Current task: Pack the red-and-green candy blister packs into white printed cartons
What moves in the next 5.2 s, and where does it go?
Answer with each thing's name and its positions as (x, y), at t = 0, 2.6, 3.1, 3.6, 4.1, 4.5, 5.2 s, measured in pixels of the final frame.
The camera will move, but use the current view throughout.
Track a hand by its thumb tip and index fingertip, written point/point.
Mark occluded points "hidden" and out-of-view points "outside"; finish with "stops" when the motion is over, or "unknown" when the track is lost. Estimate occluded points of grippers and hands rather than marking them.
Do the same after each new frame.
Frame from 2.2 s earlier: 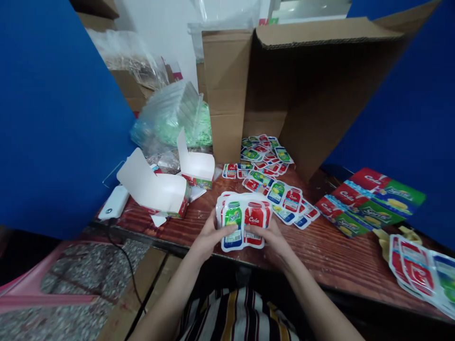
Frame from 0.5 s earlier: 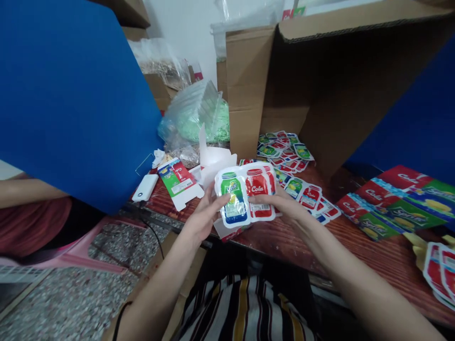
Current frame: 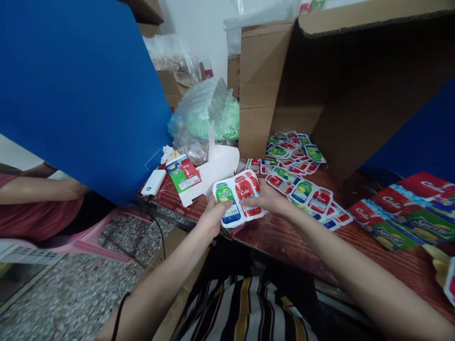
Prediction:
stack of red-and-green blister packs: (238, 198) (242, 201) (263, 209) (252, 205) (258, 209) stops
printed Cola/Sprite carton: (239, 222) (241, 196) (260, 199) stops
left hand: (235, 200)/(224, 191) (230, 204)/(224, 199) (268, 209)/(271, 199) (265, 217)/(274, 208) (234, 191)/(237, 189) (247, 201)/(246, 190) (244, 194)/(240, 191)

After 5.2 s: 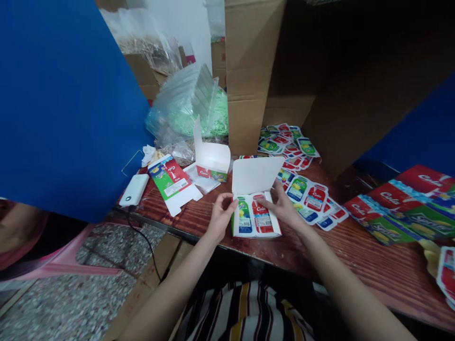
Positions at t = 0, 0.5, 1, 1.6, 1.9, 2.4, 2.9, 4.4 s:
left hand: (237, 200)/(233, 196) (229, 203)/(230, 199) (228, 203)/(231, 199) (234, 197)/(232, 194) (238, 198)/(234, 193) (242, 200)/(240, 191) (231, 211)/(243, 206) (241, 240)/(250, 227)
right hand: (260, 197)/(268, 176) (232, 208)/(236, 199) (231, 209)/(239, 202) (230, 209)/(238, 199) (248, 202)/(246, 202) (265, 204)/(263, 192) (274, 215)/(259, 204) (275, 240)/(262, 224)

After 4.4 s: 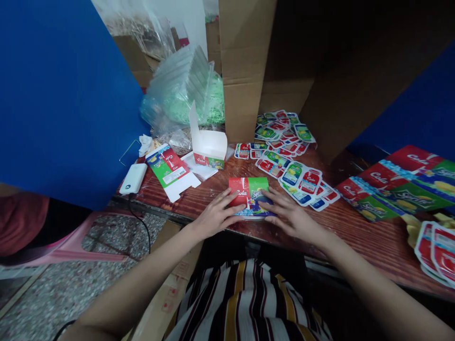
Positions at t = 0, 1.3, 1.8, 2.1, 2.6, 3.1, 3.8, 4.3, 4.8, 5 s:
printed Cola/Sprite carton: (249, 198) (329, 173) (416, 153) outside stops
loose heap of candy blister packs: (283, 135) (283, 135) (283, 135) (283, 135) (283, 135) (283, 135) (282, 133) (285, 165) stops
left hand: (238, 219)/(246, 207) (284, 229)/(286, 194) (239, 189)/(242, 174) (223, 167)/(218, 151) (208, 153)/(203, 145) (269, 204)/(270, 185) (268, 200)/(267, 184) (261, 203)/(257, 191) (259, 213)/(255, 199) (258, 215)/(255, 201)
right hand: (269, 218)/(258, 204) (375, 182)/(379, 166) unknown

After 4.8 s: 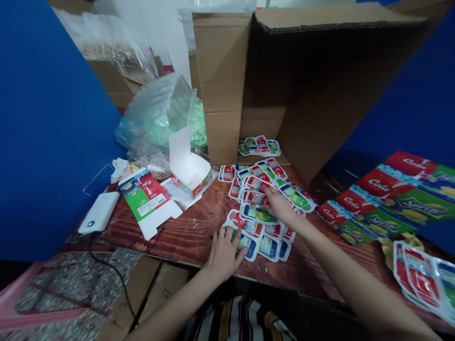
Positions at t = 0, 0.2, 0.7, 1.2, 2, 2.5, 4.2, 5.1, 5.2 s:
bunch of red-and-green blister packs: hidden (259, 209) (266, 205) (254, 235) (215, 242) (202, 231) (233, 254) (237, 243) (235, 246)
left hand: (246, 247)/(241, 229) (244, 250)/(241, 232) (242, 248)/(240, 236) (254, 246)/(247, 237) (213, 234)/(211, 227) (200, 224)/(198, 218) (230, 231)/(233, 236) (236, 239)/(233, 229) (241, 242)/(239, 230)
right hand: (261, 205)/(260, 191) (265, 202)/(267, 197) (269, 202)/(274, 195) (266, 236)/(271, 226) (237, 248)/(241, 227) (259, 247)/(244, 241) (254, 259)/(240, 259) (281, 245)/(263, 247) (262, 238)/(249, 237)

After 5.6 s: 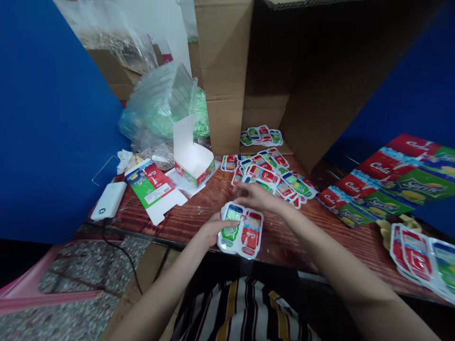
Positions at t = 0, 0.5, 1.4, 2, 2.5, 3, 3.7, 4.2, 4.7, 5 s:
bunch of red-and-green blister packs: (240, 230) (224, 222) (225, 222) (219, 222) (215, 217) (215, 217) (216, 218) (217, 218) (217, 218) (225, 217)
small pile of red-and-green blister packs: hidden (257, 198) (250, 187) (247, 196) (278, 232) (280, 238) stops
single red-and-green blister pack: hidden hidden hidden hidden hidden hidden hidden hidden (256, 172) (252, 189)
left hand: (241, 223)/(238, 215) (223, 217)/(221, 211) (223, 215)/(220, 211) (217, 215)/(213, 210) (213, 212)/(208, 208) (214, 212)/(208, 209) (214, 213)/(209, 208) (215, 213)/(210, 209) (217, 212)/(211, 208) (225, 211)/(214, 203)
right hand: (239, 198)/(237, 190) (259, 197)/(261, 184) (257, 186)/(258, 174) (250, 195)/(253, 189) (277, 223)/(279, 206) (247, 193)/(247, 193) (293, 213)/(294, 220) (263, 185)/(261, 180) (259, 171)/(258, 171) (272, 177)/(269, 176)

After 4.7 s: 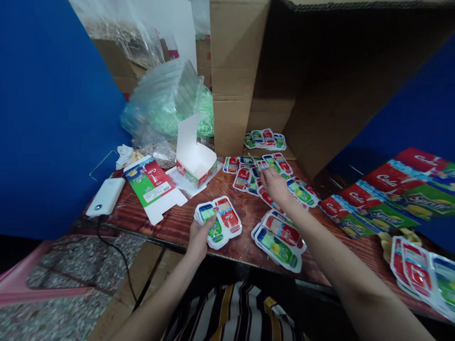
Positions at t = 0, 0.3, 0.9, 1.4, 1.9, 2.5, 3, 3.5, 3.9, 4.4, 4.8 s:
bunch of red-and-green blister packs: (218, 222) (226, 221) (230, 224) stops
single red-and-green blister pack: (259, 176) (256, 194) (262, 231) (258, 233) (262, 241) (272, 251) (297, 271) (333, 264) (373, 275) stops
left hand: (218, 216)/(212, 211) (226, 215)/(215, 206) (254, 218)/(253, 210) (251, 221)/(248, 213) (261, 240)/(256, 230) (272, 249)/(268, 240) (297, 271)/(293, 262) (308, 282)/(297, 256) (273, 257)/(272, 255) (279, 263)/(272, 245) (278, 261)/(275, 250)
right hand: (262, 175)/(261, 176) (277, 183)/(274, 182) (284, 210)/(278, 205) (275, 224)/(268, 206) (274, 247)/(270, 236) (280, 249)/(276, 245) (307, 269)/(302, 264) (345, 268)/(339, 255) (373, 254)/(395, 253) (279, 235)/(284, 214) (285, 226)/(292, 218)

